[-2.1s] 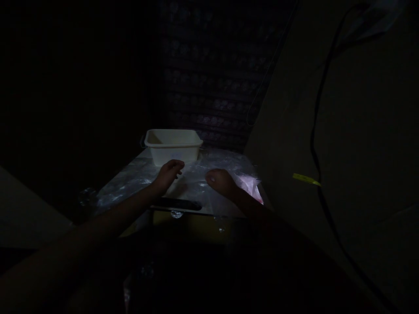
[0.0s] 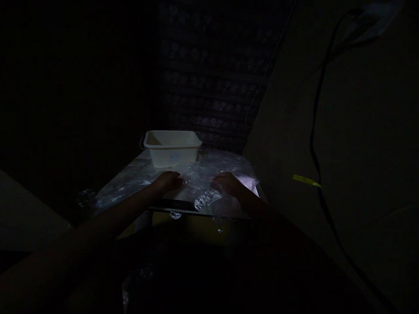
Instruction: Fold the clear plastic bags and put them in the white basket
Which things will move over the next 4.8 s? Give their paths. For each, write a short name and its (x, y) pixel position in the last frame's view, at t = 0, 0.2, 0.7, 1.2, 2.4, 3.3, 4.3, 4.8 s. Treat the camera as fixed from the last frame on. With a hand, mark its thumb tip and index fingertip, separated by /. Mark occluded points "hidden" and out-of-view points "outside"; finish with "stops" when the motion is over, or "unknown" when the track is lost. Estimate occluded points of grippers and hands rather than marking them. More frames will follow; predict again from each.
clear plastic bag: (200, 189) (201, 187) (203, 179) (201, 181) (202, 185) (198, 187) (204, 180) (201, 180)
left hand: (181, 175)/(180, 175) (182, 176)/(182, 176) (184, 163)/(194, 171) (192, 177)/(190, 176) (185, 178)/(185, 176) (185, 182)/(186, 174) (198, 181)/(197, 177) (199, 171)/(197, 172)
right hand: (213, 180)/(216, 185) (212, 175)/(214, 178) (215, 169)/(211, 169) (212, 174)/(212, 177) (218, 176)/(217, 175) (212, 196)/(208, 186) (208, 172)/(205, 162) (202, 169)/(201, 169)

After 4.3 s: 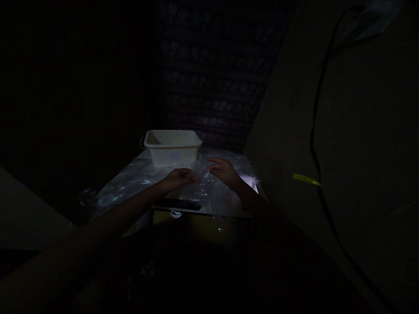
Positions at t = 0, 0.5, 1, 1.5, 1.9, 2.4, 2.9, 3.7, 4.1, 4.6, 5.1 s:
clear plastic bag: (204, 179) (201, 179) (198, 184) (197, 185) (205, 178) (200, 175) (198, 169) (198, 172) (198, 174) (196, 167) (198, 169)
left hand: (198, 180)/(197, 176) (199, 170)/(197, 172) (198, 170)/(198, 171) (198, 172)/(196, 176) (198, 180)/(195, 181) (199, 171)/(195, 176) (195, 171)/(192, 173) (191, 171)/(193, 168) (189, 171)/(192, 166) (195, 172)/(194, 170) (195, 170)/(193, 171)
right hand: (209, 171)/(205, 161) (202, 169)/(201, 168) (201, 170)/(201, 171) (203, 166)/(204, 168) (212, 161)/(212, 163) (201, 168)/(200, 171) (203, 171)/(206, 174) (206, 170)/(207, 168) (206, 169)/(207, 168) (204, 167)/(204, 167) (204, 167)/(208, 169)

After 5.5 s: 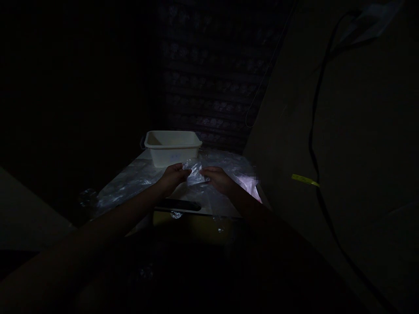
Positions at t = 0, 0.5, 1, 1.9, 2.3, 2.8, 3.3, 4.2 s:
clear plastic bag: (195, 171) (193, 161) (178, 141) (165, 159) (167, 151) hidden hidden hidden
left hand: (193, 172)/(192, 170) (158, 148)/(159, 137) (155, 165)/(161, 160) (154, 175)/(161, 170) (154, 160)/(160, 153) (155, 151)/(156, 142) (184, 168)/(182, 171) (196, 175)/(204, 170)
right hand: (201, 172)/(201, 173) (200, 160)/(201, 162) (187, 138)/(185, 141) (165, 151)/(164, 148) (193, 137)/(190, 136) (213, 159)/(209, 159) (217, 172)/(213, 173) (213, 170)/(212, 171)

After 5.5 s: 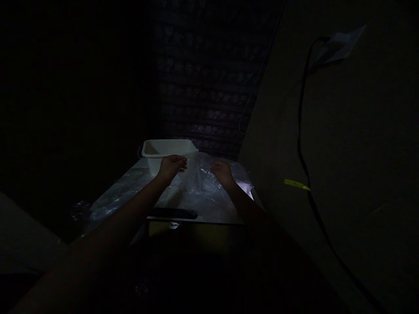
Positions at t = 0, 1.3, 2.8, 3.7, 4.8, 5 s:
clear plastic bag: (198, 175) (198, 183) (192, 187) stops
left hand: (187, 160)/(187, 162) (182, 177)/(183, 162) (177, 181)/(176, 175) (182, 189)/(181, 180) (178, 184)/(178, 179) (180, 184)/(179, 180)
right hand: (211, 169)/(210, 166) (213, 162)/(212, 166) (208, 189)/(210, 192) (217, 176)/(214, 174) (207, 190)/(204, 193) (209, 190)/(206, 192)

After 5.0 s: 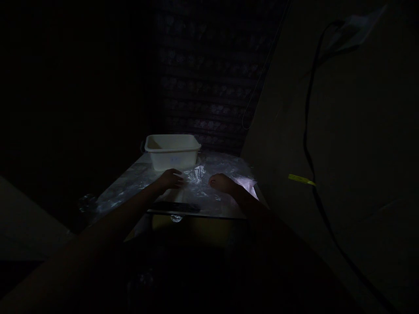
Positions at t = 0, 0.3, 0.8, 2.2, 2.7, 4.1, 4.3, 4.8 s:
right hand: (211, 184)/(209, 187) (213, 182)/(211, 184) (225, 176)/(226, 178) (212, 176)/(211, 172) (208, 173)/(204, 171) (212, 175)/(212, 174) (209, 181)/(211, 180) (211, 180)/(212, 177)

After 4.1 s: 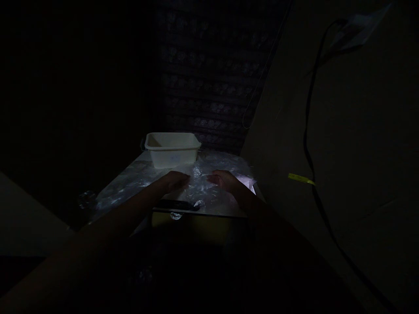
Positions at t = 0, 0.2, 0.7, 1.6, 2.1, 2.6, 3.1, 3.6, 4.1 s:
clear plastic bag: (199, 186) (201, 187) (200, 180) (199, 183) (202, 185) (200, 180) (200, 174) (196, 179) (202, 175)
left hand: (189, 178)/(188, 177) (189, 178)/(188, 177) (184, 178)/(187, 174) (183, 174)/(187, 171) (190, 177)/(188, 173) (186, 165)/(186, 164) (189, 165)/(187, 167) (192, 167)/(190, 167) (185, 162)/(190, 172)
right hand: (212, 174)/(212, 173) (209, 180)/(211, 179) (211, 179)/(212, 175) (216, 173)/(212, 169) (212, 172)/(211, 173) (210, 171)/(211, 172) (214, 164)/(214, 165) (206, 174)/(208, 177) unknown

